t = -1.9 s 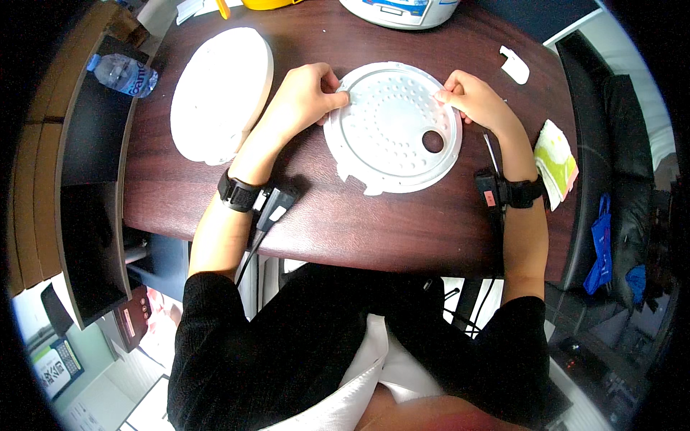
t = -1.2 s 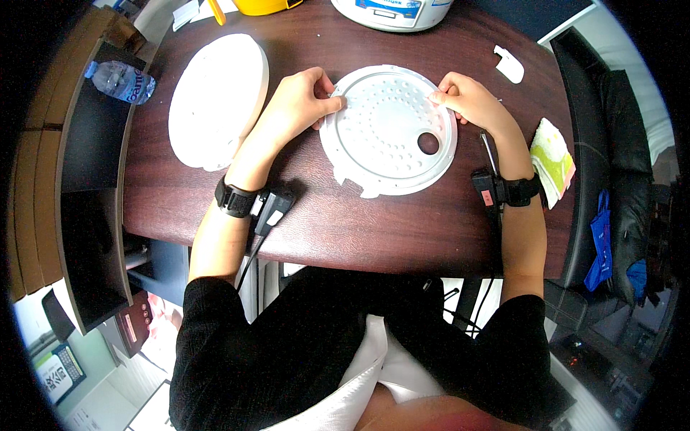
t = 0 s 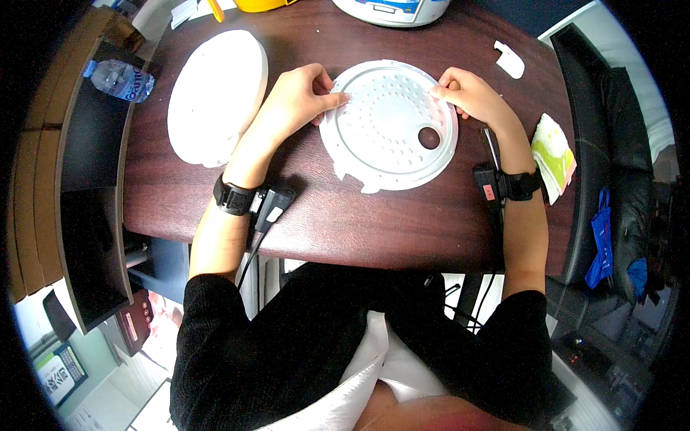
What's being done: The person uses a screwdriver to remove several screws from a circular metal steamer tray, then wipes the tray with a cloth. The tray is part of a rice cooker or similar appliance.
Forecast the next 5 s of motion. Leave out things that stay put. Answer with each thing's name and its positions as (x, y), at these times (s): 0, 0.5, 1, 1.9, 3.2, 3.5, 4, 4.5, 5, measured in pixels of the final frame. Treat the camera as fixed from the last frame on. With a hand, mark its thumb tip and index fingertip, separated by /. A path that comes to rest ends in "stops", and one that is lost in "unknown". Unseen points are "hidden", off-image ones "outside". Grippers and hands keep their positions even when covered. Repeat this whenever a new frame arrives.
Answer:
round dimpled metal tray: (389, 121) (389, 121) (389, 121) (410, 107) (540, 139) (528, 203) (522, 202) (468, 143) (403, 86)
white plastic ring: (388, 126) (388, 126) (388, 126) (388, 126) (391, 126) (384, 121) (345, 80) (296, 87) (296, 87)
left hand: (348, 97)/(328, 94) (343, 87)/(329, 93) (331, 87)/(329, 89) (344, 79)/(363, 58) (344, 171)/(362, 144) (337, 164)/(347, 145) (333, 117)/(327, 106) (402, 104)/(418, 92) (358, 80)/(367, 64)
right hand: (432, 90)/(440, 92) (431, 89)/(441, 92) (431, 89)/(440, 92) (442, 85)/(443, 89) (597, 197)/(603, 196) (582, 238)/(588, 236) (567, 244)/(578, 242) (517, 193)/(530, 171) (542, 146)/(551, 130)

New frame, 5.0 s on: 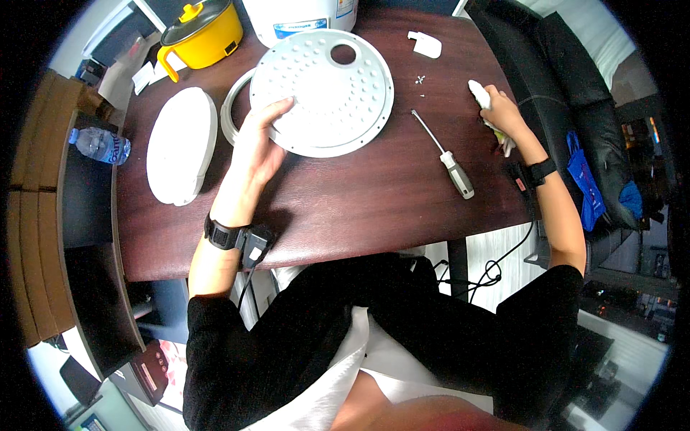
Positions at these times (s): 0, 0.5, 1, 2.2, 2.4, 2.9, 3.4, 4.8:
round dimpled metal tray: (321, 94) (324, 82) (301, 75) (304, 75) (310, 63) (299, 97) (272, 82) (264, 79)
white and yellow-green cloth: (491, 113) (425, 68) (388, 92) (288, 183) (291, 160) (347, 59) (343, 79) (343, 106)
left hand: (287, 100)/(294, 87) (284, 102)/(292, 79) (261, 101)/(267, 79) (226, 97)/(298, 79) (251, 104)/(308, 110) (304, 114)/(298, 98) (248, 102)/(250, 91) (228, 98)/(224, 82)
right hand: (482, 109)/(486, 92) (434, 75)/(423, 47) (404, 109)/(392, 81) (274, 150)/(275, 135) (277, 120)/(288, 108) (340, 20)/(361, 23) (351, 67)/(352, 52) (342, 98)/(352, 83)

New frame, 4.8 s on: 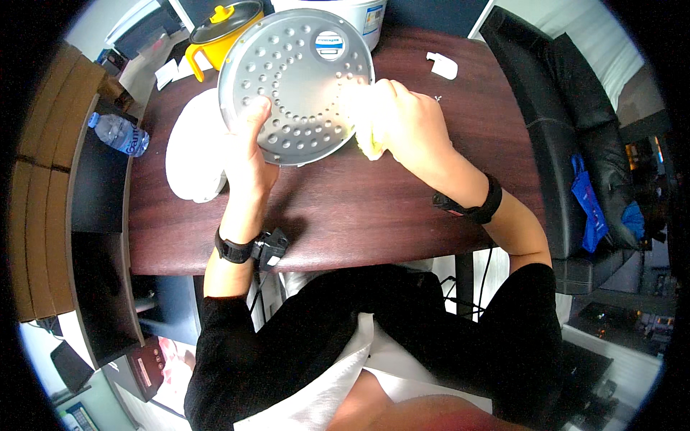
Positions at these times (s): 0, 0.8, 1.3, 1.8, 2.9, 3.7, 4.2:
round dimpled metal tray: (298, 87) (325, 102) (321, 112) (323, 126) (313, 114) (300, 103) (316, 112)
white and yellow-green cloth: (369, 121) (356, 47) (317, 71) (291, 79) (361, 96) (288, 154) (368, 85)
left hand: (263, 101)/(258, 85) (291, 98)/(293, 83) (260, 97)/(289, 88) (261, 99)/(290, 90) (263, 100)/(283, 94) (239, 96)/(265, 86) (261, 94)/(279, 87)
right hand: (368, 112)/(378, 99) (356, 52)/(364, 28) (314, 84)/(317, 63) (290, 94)/(281, 73) (359, 99)/(357, 84) (300, 167)/(287, 151) (359, 77)/(358, 60)

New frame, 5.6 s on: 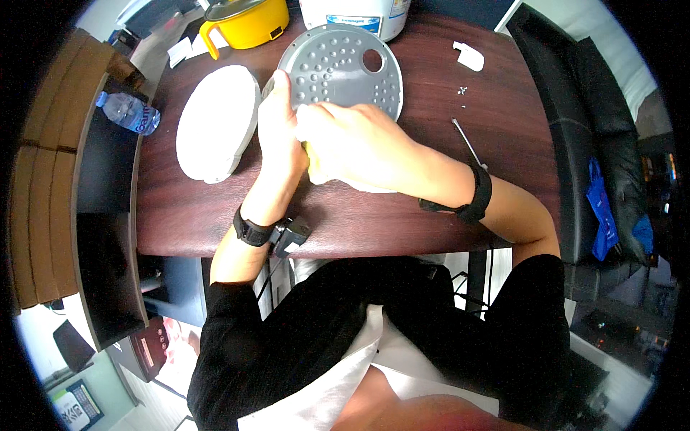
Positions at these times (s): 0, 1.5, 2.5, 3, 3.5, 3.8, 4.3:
round dimpled metal tray: (340, 91) (324, 75) (358, 105) (366, 117) (329, 81) (339, 74) (345, 138)
white and yellow-green cloth: (321, 162) (389, 107) (304, 103) (332, 75) (393, 165) (329, 166) (349, 121)
left hand: (283, 73)/(302, 69) (259, 72)/(282, 60) (266, 77)/(314, 75) (284, 72)/(334, 83) (262, 76)/(287, 64) (277, 74)/(307, 66) (309, 76)/(342, 105)
right hand: (316, 152)/(311, 129) (396, 116)/(395, 106) (302, 120)/(304, 105) (342, 83)/(333, 57) (384, 143)/(372, 130) (329, 164)/(328, 153) (327, 80)/(347, 61)

